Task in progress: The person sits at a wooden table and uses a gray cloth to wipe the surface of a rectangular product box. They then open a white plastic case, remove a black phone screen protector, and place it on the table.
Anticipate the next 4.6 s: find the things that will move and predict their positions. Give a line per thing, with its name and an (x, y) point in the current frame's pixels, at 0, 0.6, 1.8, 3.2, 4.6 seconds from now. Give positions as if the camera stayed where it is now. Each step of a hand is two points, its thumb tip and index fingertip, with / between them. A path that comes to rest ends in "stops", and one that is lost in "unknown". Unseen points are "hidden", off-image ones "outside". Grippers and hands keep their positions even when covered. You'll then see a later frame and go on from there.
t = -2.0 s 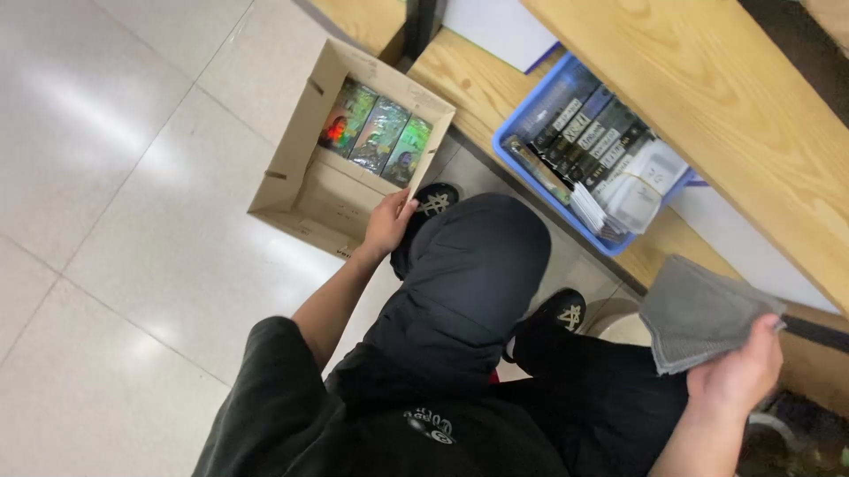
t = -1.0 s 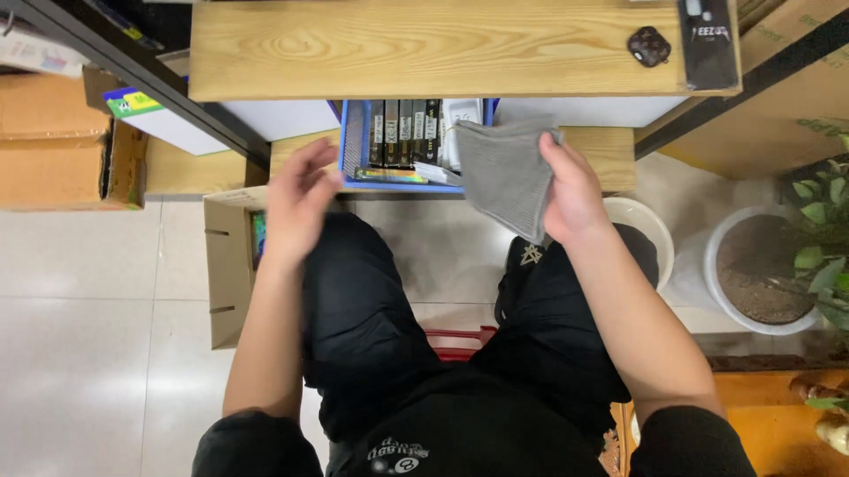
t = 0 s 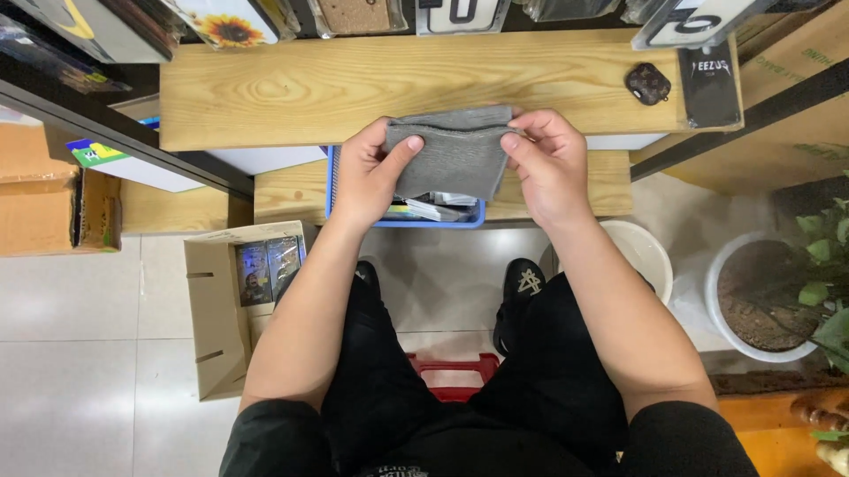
gray cleaning cloth: (451, 155) (467, 173) (429, 161) (447, 195) (415, 126)
left hand: (404, 142)/(405, 145) (426, 144)/(410, 103) (404, 140)/(395, 98) (445, 178)/(445, 168) (312, 101)/(306, 105)
right hand: (504, 136)/(516, 126) (491, 150)/(503, 140) (429, 213)/(438, 144) (463, 191)/(476, 164) (507, 159)/(510, 161)

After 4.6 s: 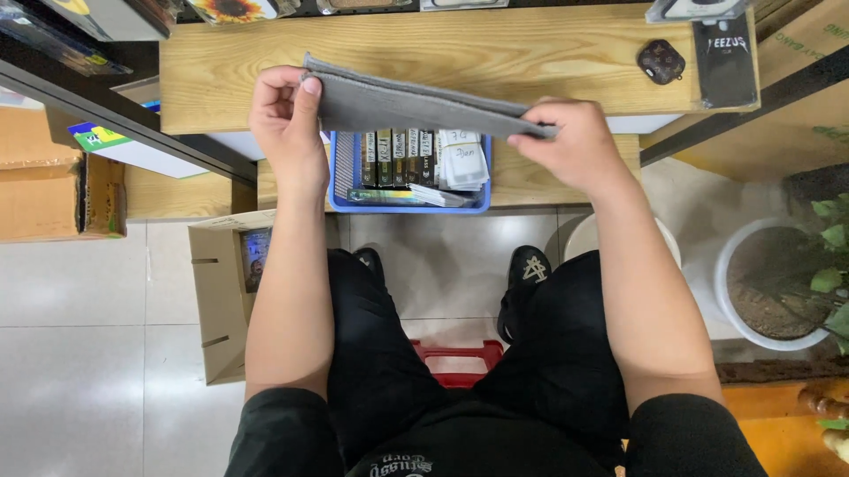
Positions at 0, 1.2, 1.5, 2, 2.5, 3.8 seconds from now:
gray cleaning cloth: (418, 105) (452, 98) (453, 111) (425, 120) (448, 114) (484, 126)
left hand: (311, 79)/(306, 83) (343, 82)/(330, 67) (340, 82)/(326, 87) (321, 79)/(308, 80) (335, 88)/(321, 89) (495, 115)/(483, 104)
right hand: (512, 140)/(515, 142) (570, 89)/(582, 58) (568, 94)/(581, 56) (536, 110)/(552, 75) (569, 96)/(587, 62) (500, 108)/(514, 75)

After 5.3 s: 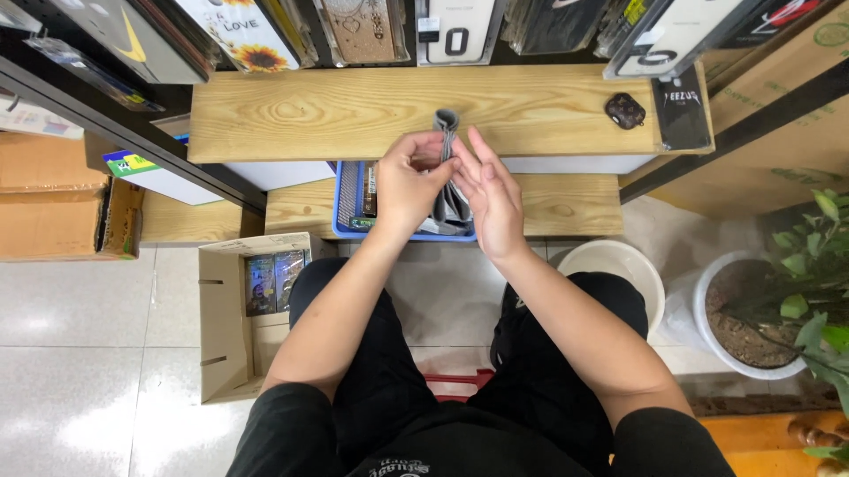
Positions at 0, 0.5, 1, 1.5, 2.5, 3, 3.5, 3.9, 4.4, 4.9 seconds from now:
gray cleaning cloth: (448, 166) (446, 178) (444, 120) (434, 160) (441, 161) (452, 143) (452, 110) (451, 104) (442, 111) (452, 126)
left hand: (456, 162)/(441, 139) (434, 148)/(433, 138) (412, 85)/(391, 88) (400, 140)/(405, 119) (413, 132)/(407, 145) (416, 122)/(415, 133) (419, 118)/(407, 87) (451, 113)/(446, 84) (409, 107)/(397, 78) (494, 401)/(493, 398)
right hand: (488, 166)/(476, 131) (472, 158)/(494, 123) unknown

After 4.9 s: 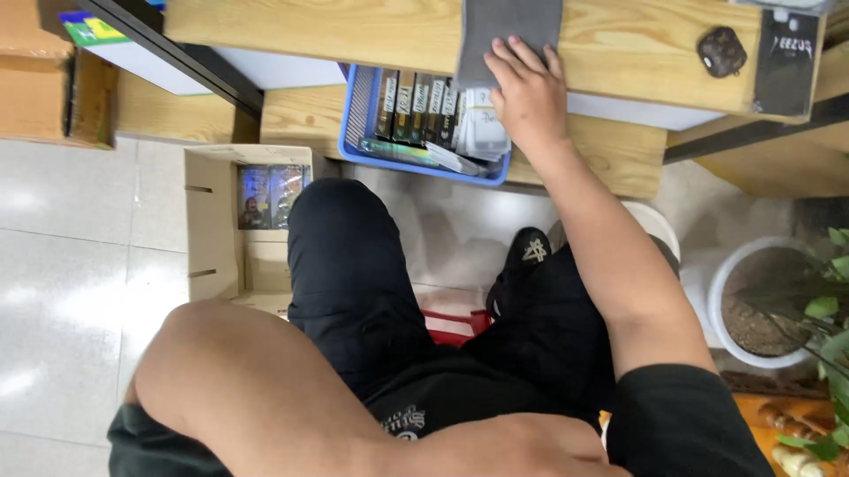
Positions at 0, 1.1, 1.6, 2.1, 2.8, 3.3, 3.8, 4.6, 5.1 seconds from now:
gray cleaning cloth: (508, 33) (514, 155) (486, 101) (503, 102) (595, 81) (596, 77) (582, 86) (601, 98) (532, 117)
holographic screen protector box: (398, 152) (398, 152) (398, 152) (398, 152) (408, 146) (406, 142) (406, 123) (537, 76) (444, 73)
left hand: (523, 394)/(522, 389) (511, 164)/(510, 131) (478, 100)/(474, 104) (506, 180)/(509, 170) (380, 139)/(385, 135) (377, 134)/(386, 129) (372, 122)/(374, 99) (499, 107)/(484, 54) (413, 81)/(444, 78)
right hand: (494, 82)/(486, 50) (526, 125)/(524, 134) (528, 101)/(536, 102) (526, 96)/(483, 110) (645, 50)/(614, 45) (658, 39)/(619, 32) (641, 50)/(609, 45) (573, 95)/(581, 76) (519, 136)/(519, 127)

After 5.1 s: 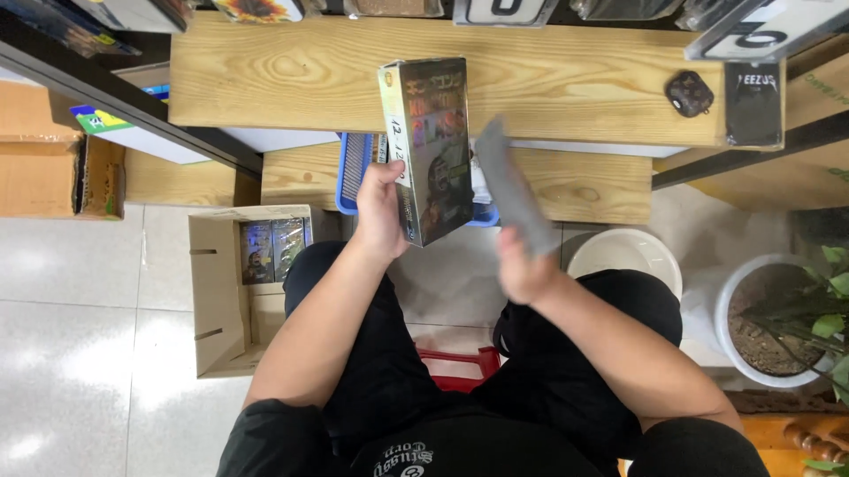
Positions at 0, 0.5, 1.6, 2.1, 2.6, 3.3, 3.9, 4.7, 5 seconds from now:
gray cleaning cloth: (513, 186) (479, 205) (564, 145) (455, 233) (547, 157) (467, 221) (566, 159) (513, 193) (472, 232)
holographic screen protector box: (428, 150) (481, 205) (504, 230) (460, 192) (503, 240) (472, 203) (509, 238) (467, 220) (423, 176)
left hand: (400, 161)/(430, 151) (465, 189)/(505, 189) (470, 207)/(510, 212) (425, 168)/(482, 170) (497, 220)/(515, 219) (435, 174)/(488, 210) (506, 252)/(519, 220) (465, 187)/(469, 163) (407, 158)/(421, 148)
right hand: (503, 206)/(503, 193) (457, 252)/(469, 181) (582, 162)/(565, 106) (418, 282)/(418, 221) (570, 165)/(560, 100) (434, 266)/(437, 205) (592, 154)/(564, 107) (508, 249)/(513, 160) (465, 281)/(467, 198)

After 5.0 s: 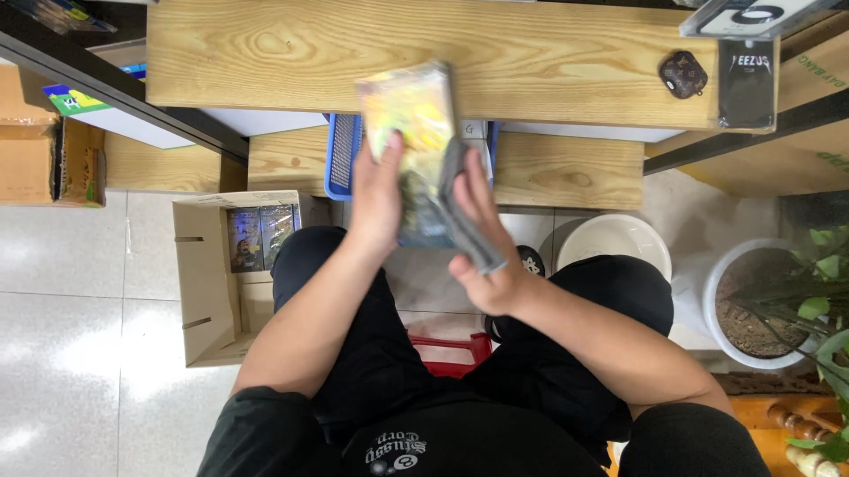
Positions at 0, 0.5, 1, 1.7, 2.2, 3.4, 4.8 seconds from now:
gray cleaning cloth: (464, 212) (520, 164) (461, 226) (538, 155) (502, 199) (401, 312) (464, 83)
holographic screen protector box: (414, 154) (467, 198) (377, 131) (482, 202) (423, 155) (403, 174) (445, 161)
left hand: (397, 136)/(411, 127) (464, 175)/(465, 147) (354, 109)/(380, 97) (458, 185)/(465, 171) (407, 133)/(408, 120) (375, 163)/(387, 126) (434, 97)/(467, 93)
right hand: (457, 262)/(459, 177) (508, 210)/(524, 120) (468, 263)/(453, 186) (515, 193)/(548, 120) (517, 196)/(521, 181) (396, 357)/(384, 297) (433, 134)/(450, 37)

